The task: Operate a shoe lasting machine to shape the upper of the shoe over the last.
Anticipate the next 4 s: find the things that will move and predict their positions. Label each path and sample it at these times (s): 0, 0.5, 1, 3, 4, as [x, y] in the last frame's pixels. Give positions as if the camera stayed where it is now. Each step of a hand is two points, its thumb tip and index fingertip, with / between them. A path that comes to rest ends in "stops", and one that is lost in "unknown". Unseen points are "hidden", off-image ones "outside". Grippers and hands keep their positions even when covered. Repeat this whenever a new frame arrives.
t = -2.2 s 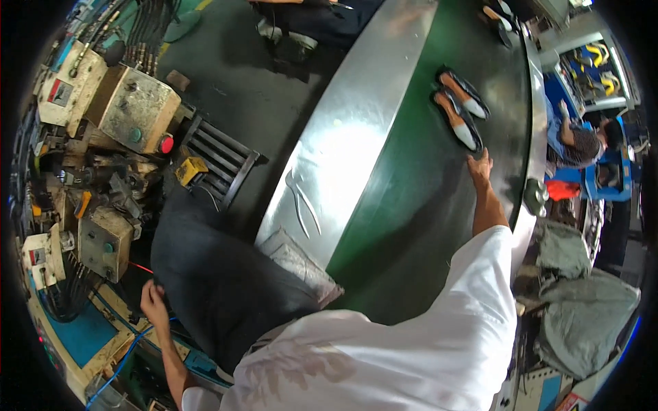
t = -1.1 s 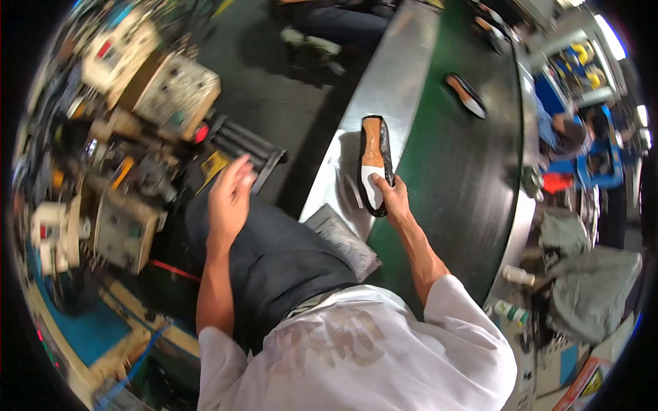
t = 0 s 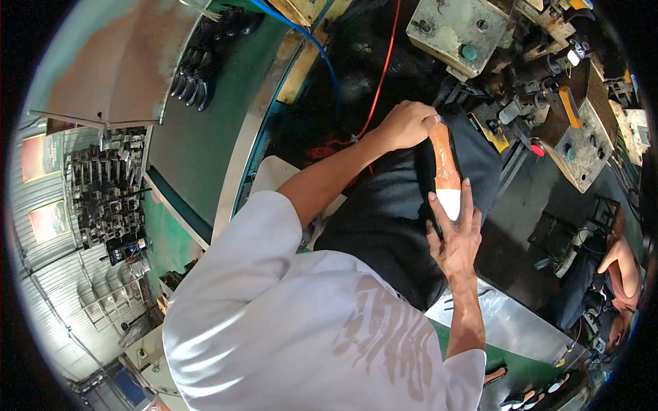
black shoe on a last with tan and white insole: [445, 173] [491, 207] [623, 100] hidden hidden
left hand: [435, 118]/[431, 121] [483, 119]/[481, 132] [474, 157]/[477, 153] [463, 137]/[469, 130] [463, 124]/[463, 122]
right hand: [435, 226]/[430, 195] [463, 242]/[487, 220] [592, 128]/[613, 102] unknown

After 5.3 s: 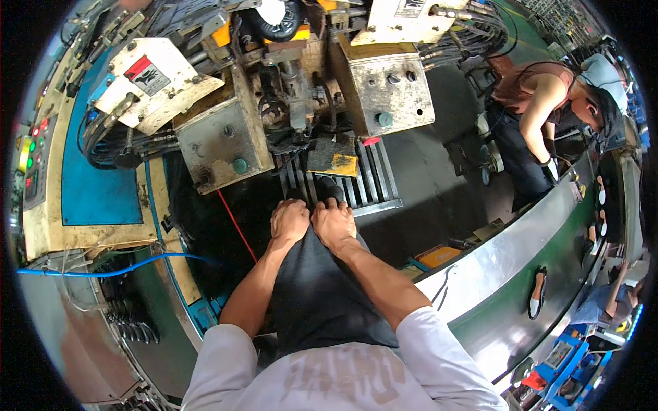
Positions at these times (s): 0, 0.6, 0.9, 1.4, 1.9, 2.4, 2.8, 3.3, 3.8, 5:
black shoe on a last with tan and white insole: [276, 14] [276, 14] [276, 14] [276, 14] [298, 75] [229, 202] [247, 268] [243, 304] [174, 315] hidden
left hand: [304, 210]/[303, 209] [305, 207]/[302, 212] [300, 208]/[297, 207] [232, 109]/[237, 104] [281, 48]/[296, 54] [238, 181]/[249, 152] [265, 248]/[251, 213] [257, 301]/[250, 257] [186, 314]/[165, 308] [171, 278]/[163, 265]
right hand: [317, 213]/[323, 210] [319, 215]/[327, 212] [315, 212]/[319, 201] [318, 214]/[324, 208] [331, 206]/[336, 205] [327, 208]/[333, 204] [277, 220]/[270, 203] [273, 244]/[261, 238] [327, 257]/[324, 253] [325, 252]/[322, 249]

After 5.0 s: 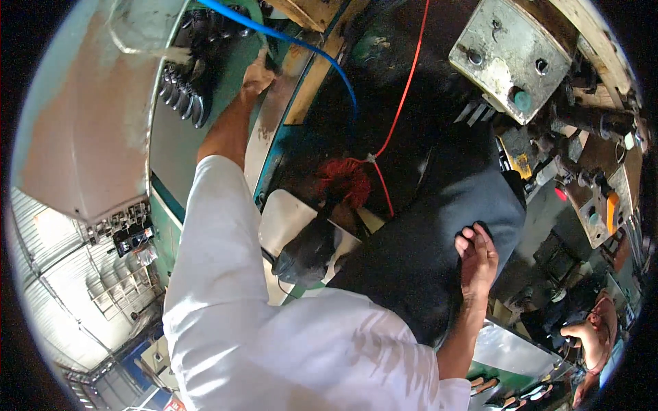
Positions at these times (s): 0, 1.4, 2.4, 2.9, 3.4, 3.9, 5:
black shoe on a last with tan and white insole: [467, 391] [467, 391] [467, 391] [467, 391] [465, 393] [464, 390] [490, 305]
left hand: [274, 72]/[277, 54] [480, 276]/[485, 275] [479, 279]/[483, 279] [482, 272]/[485, 272] [449, 125]/[449, 129] [435, 119]/[431, 124] [513, 245]/[530, 243]
right hand: [482, 236]/[475, 224] [360, 315]/[353, 320] [374, 341]/[371, 345] [407, 347]/[406, 357] [448, 378]/[455, 388] [460, 365]/[455, 379] [461, 291]/[494, 270]

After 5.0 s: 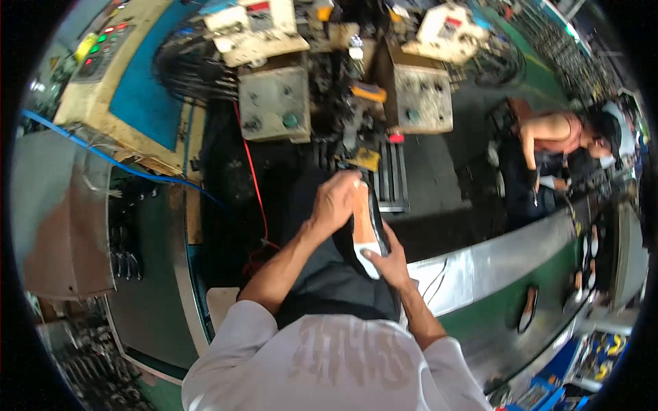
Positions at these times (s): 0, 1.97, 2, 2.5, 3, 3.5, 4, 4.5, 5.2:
black shoe on a last with tan and white insole: [366, 228] [380, 48] [377, 47] [359, 46] [356, 28] [353, 11] [367, 11] stops
left hand: [350, 189]/[357, 175] [362, 170]/[357, 160] [365, 172]/[360, 162] [333, 185]/[336, 175] [330, 184]/[331, 175] [329, 183]/[331, 175] [325, 178]/[326, 172] [328, 178]/[328, 174] [330, 180]/[331, 176]
right hand: [363, 252]/[378, 220] [379, 104]/[375, 67] [378, 97]/[375, 61] [358, 86]/[353, 55] [350, 42]/[347, 21] [345, 26]/[343, 7] [350, 54]/[351, 31] [348, 186]/[356, 176] [348, 183]/[354, 182]

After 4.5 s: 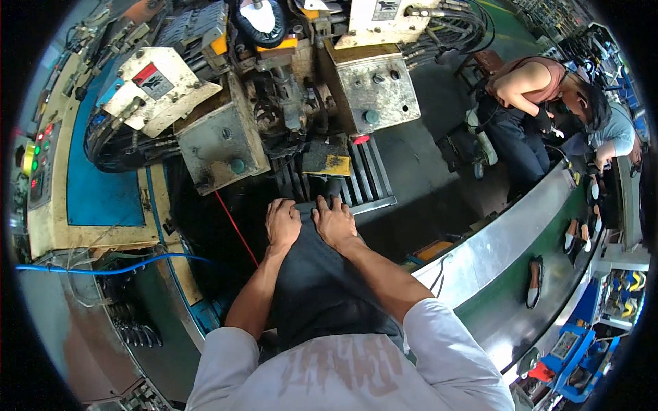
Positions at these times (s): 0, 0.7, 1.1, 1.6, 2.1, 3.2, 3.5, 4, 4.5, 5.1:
black shoe on a last with tan and white insole: [260, 20] [260, 20] [260, 20] [260, 20] [260, 20] [260, 20] [278, 71] [259, 141] [200, 292] [153, 310]
left hand: [293, 208]/[292, 203] [296, 209]/[296, 203] [295, 208]/[295, 203] [294, 208]/[294, 203] [298, 204]/[296, 203] [240, 70]/[252, 72] [259, 47]/[281, 55] [249, 127]/[283, 120] [201, 285]/[195, 276] [177, 325]/[158, 310]
right hand: [315, 212]/[322, 197] [316, 207]/[322, 202] [315, 207]/[321, 201] [315, 208]/[321, 204] [320, 210]/[325, 203] [317, 208]/[322, 199] [322, 203]/[327, 197] [322, 205]/[327, 195] [322, 204]/[324, 191] [326, 198]/[331, 185]

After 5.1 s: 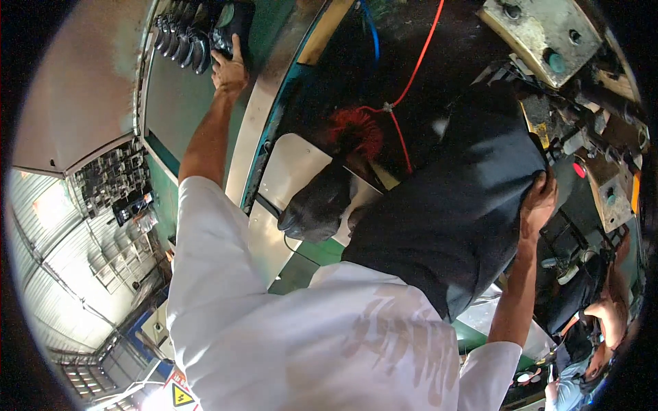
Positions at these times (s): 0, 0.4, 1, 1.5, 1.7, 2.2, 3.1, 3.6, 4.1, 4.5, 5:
black shoe on a last with tan and white insole: [227, 31] [222, 26] [233, 29] [233, 29] [233, 29] [233, 29] [233, 29] [221, 56] [214, 45] hidden hidden
left hand: [238, 66]/[233, 35] [224, 54]/[226, 26] [304, 74]/[308, 62] [500, 206]/[498, 199] [497, 192]/[495, 188] [497, 186]/[493, 182] [417, 93]/[437, 73] [247, 46]/[239, 34] [230, 45]/[227, 34] [274, 76]/[274, 61] [330, 52]/[330, 55]
right hand: [543, 173]/[549, 168] [545, 181]/[551, 175] [549, 189]/[556, 182] [530, 171]/[555, 166] [524, 173]/[554, 169] [524, 173]/[550, 173] [526, 175]/[551, 170] [537, 181]/[555, 177] [539, 176]/[554, 173] [524, 194]/[540, 188] [520, 187]/[538, 186]

